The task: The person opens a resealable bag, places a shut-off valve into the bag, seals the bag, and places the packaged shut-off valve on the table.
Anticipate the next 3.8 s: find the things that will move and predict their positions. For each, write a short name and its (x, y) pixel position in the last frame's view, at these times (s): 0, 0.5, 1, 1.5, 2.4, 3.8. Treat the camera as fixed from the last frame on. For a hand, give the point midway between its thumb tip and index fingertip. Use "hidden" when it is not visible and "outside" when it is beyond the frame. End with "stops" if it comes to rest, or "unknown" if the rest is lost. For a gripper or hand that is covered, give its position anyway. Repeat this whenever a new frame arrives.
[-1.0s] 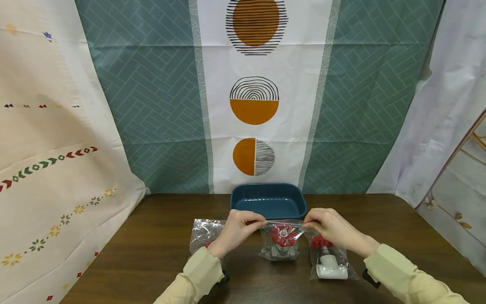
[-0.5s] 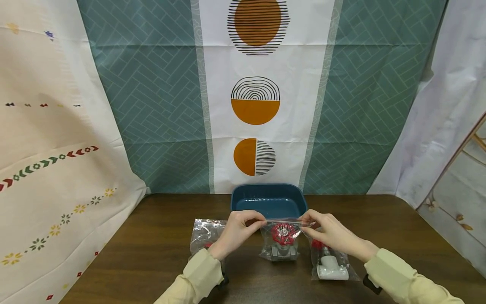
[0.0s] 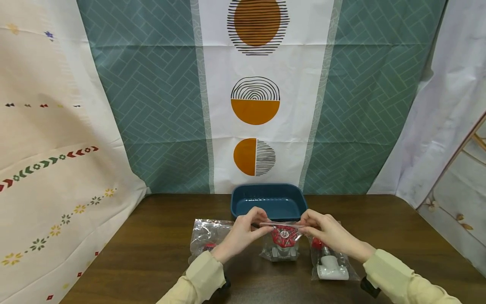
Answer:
clear resealable bag containing a metal shut-off valve with red handwheel: (284, 241) (284, 242) (284, 242) (280, 248) (277, 256) hidden
left hand: (268, 225) (275, 233) (276, 231) (273, 236) (267, 239) unknown
right hand: (299, 228) (294, 228) (290, 231) (287, 233) (283, 239) unknown

